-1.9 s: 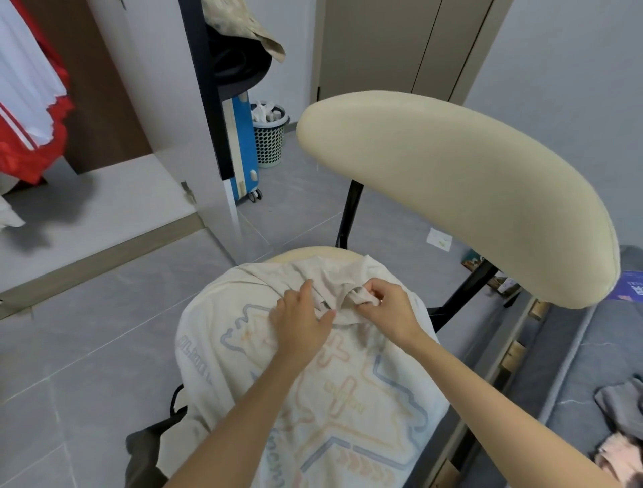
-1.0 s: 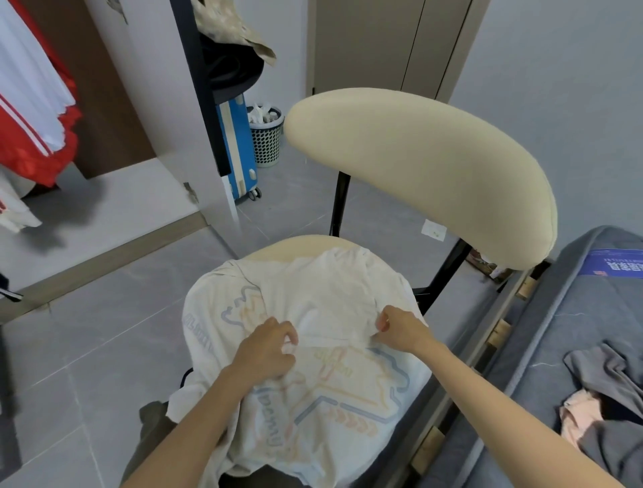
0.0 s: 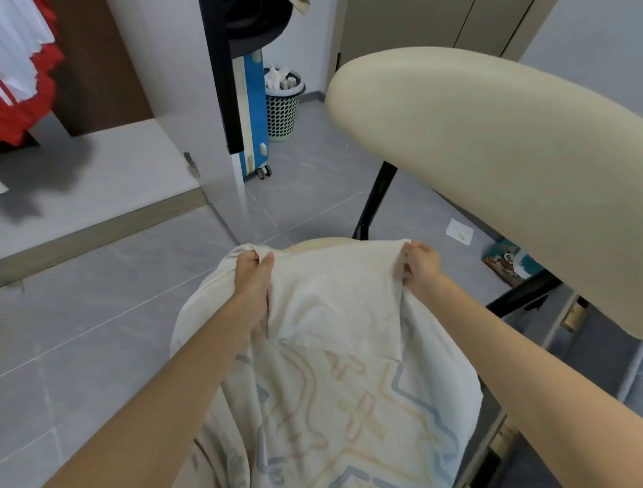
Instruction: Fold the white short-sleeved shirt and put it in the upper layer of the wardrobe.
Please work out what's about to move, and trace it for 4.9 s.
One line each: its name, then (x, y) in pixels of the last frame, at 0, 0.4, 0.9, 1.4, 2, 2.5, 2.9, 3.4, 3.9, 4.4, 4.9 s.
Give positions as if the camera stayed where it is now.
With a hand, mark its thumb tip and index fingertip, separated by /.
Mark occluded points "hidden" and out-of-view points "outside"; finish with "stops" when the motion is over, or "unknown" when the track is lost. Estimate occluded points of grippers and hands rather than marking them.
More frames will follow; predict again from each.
white short-sleeved shirt: (330, 372) (323, 369) (330, 390) (334, 382) (343, 419) (343, 441) (340, 448) (343, 476) (342, 452) (350, 472) outside
left hand: (270, 256)/(265, 259) (277, 277)/(252, 261) (289, 324)/(272, 277) (350, 384)/(351, 344) outside outside outside outside outside outside outside
right hand: (405, 245)/(404, 250) (378, 275)/(394, 273) (407, 320)/(401, 305) (412, 368)/(402, 346) outside outside outside outside outside outside outside

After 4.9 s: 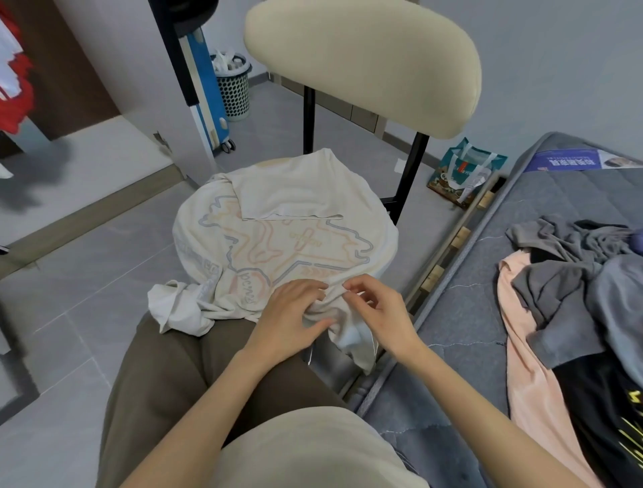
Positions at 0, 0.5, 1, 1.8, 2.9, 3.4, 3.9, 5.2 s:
white short-sleeved shirt: (286, 244) (287, 240) (296, 246) (288, 225) (278, 228) (259, 233) (211, 242) (253, 223)
left hand: (333, 317)/(326, 298) (322, 276)/(315, 291) (354, 308)/(351, 298) (268, 212)/(264, 209) (201, 245)/(196, 223) (118, 289)/(132, 293) (71, 234)/(94, 228) (221, 249)/(221, 241)
right hand: (346, 293)/(342, 292) (363, 332)/(371, 324) (441, 276)/(437, 271) (347, 194)/(354, 181) (287, 239)/(277, 226) (198, 268)/(182, 266) (67, 286)/(92, 267) (272, 172)/(272, 180)

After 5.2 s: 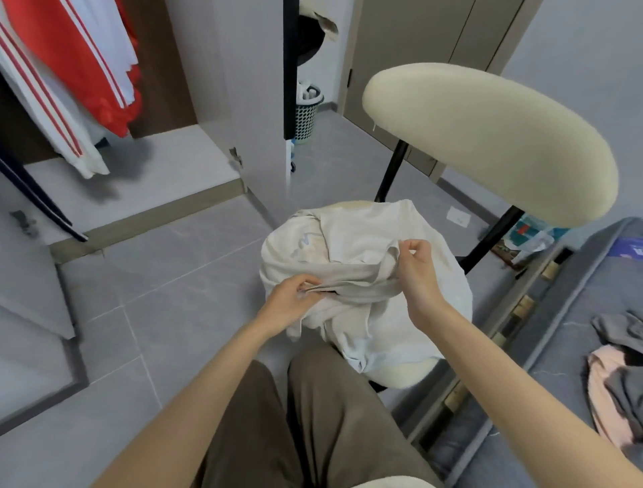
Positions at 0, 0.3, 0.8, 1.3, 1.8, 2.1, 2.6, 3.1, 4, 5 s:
white short-sleeved shirt: (364, 280) (351, 266) (347, 200) (283, 170) (278, 205) (271, 204) (235, 221) (232, 224) (254, 212) (402, 223)
left hand: (320, 294)/(321, 286) (310, 260)/(304, 255) (211, 194)/(247, 191) (128, 145)/(185, 149) (140, 149)/(162, 159) (165, 154)/(161, 153) (119, 137)/(136, 148) (116, 162)/(136, 164) (156, 149)/(173, 157) (373, 146)/(388, 136)
right hand: (399, 238)/(398, 247) (340, 247)/(363, 225) (374, 226)/(377, 211) (337, 295)/(336, 283) (291, 348)/(292, 362) (271, 363)/(299, 393) outside outside outside/(222, 475) (535, 327)/(540, 314)

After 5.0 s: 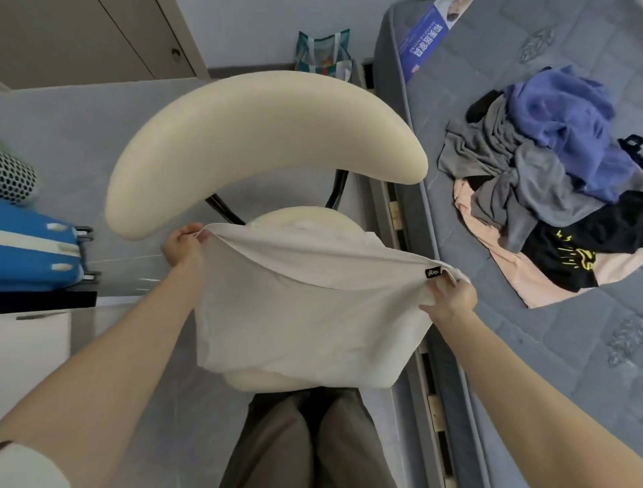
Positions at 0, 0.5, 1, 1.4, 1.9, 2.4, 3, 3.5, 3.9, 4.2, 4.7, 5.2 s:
white short-sleeved shirt: (316, 307) (307, 299) (308, 302) (308, 303) (305, 300) (302, 300) (298, 303) (305, 315) (310, 322) (323, 325) (334, 319) (333, 307)
left hand: (195, 244)/(199, 229) (296, 304)/(304, 278) (291, 246)/(298, 234) (294, 247)/(294, 239) (279, 237)/(277, 242) (272, 251)/(274, 234) (270, 311)/(266, 298) (278, 367)/(290, 376) (284, 369)/(300, 378) (297, 360)/(297, 359) (310, 360)/(298, 359) (310, 350)/(282, 365)
right hand: (446, 282)/(440, 265) (342, 305)/(335, 283) (352, 261)/(343, 238) (354, 256)/(347, 245) (348, 253)/(339, 248) (330, 271)/(324, 250) (342, 285)/(334, 269) (320, 321)/(300, 310) (319, 330)/(300, 307) (311, 322)/(301, 302) (336, 269)/(323, 250) (321, 262)/(324, 242)

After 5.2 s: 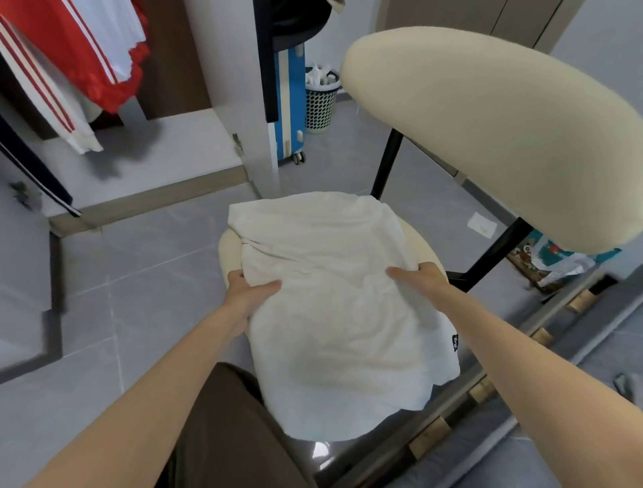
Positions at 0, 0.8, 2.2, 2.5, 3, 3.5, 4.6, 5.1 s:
white short-sleeved shirt: (340, 310) (349, 282) (340, 285) (339, 283) (338, 283) (326, 283) (334, 292) (333, 291)
left hand: (285, 282)/(256, 270) (277, 234)/(269, 185) (256, 193)/(259, 201) (276, 244)/(262, 230) (273, 262)/(258, 264) (246, 252)/(239, 235) (338, 255)/(337, 233) (306, 251)/(305, 227)
right hand: (385, 271)/(404, 276) (419, 230)/(428, 193) (410, 213)/(419, 224) (398, 252)/(409, 233) (408, 283)/(418, 293) (391, 329)/(414, 322) (421, 248)/(430, 263) (431, 260)/(441, 258)

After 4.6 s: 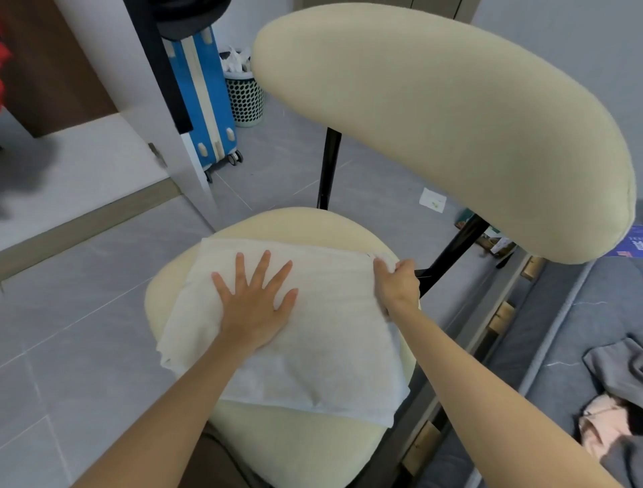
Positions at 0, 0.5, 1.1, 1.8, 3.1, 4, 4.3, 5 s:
white short-sleeved shirt: (296, 327) (294, 329) (290, 330) (319, 334) (327, 337) (310, 349) (309, 332) (314, 330)
left hand: (293, 287)/(288, 258) (254, 291)/(248, 260) (206, 314)/(203, 290) (300, 408)/(300, 422) (262, 289)/(232, 259) (259, 339)/(224, 293) (241, 282)/(223, 253) (239, 289)/(237, 260)
right hand: (382, 258)/(393, 270) (394, 270)/(404, 265) (320, 321)/(327, 288) (390, 341)/(363, 322) (393, 320)/(418, 295) (343, 329)/(379, 261) (358, 290)/(392, 241) (396, 315)/(402, 275)

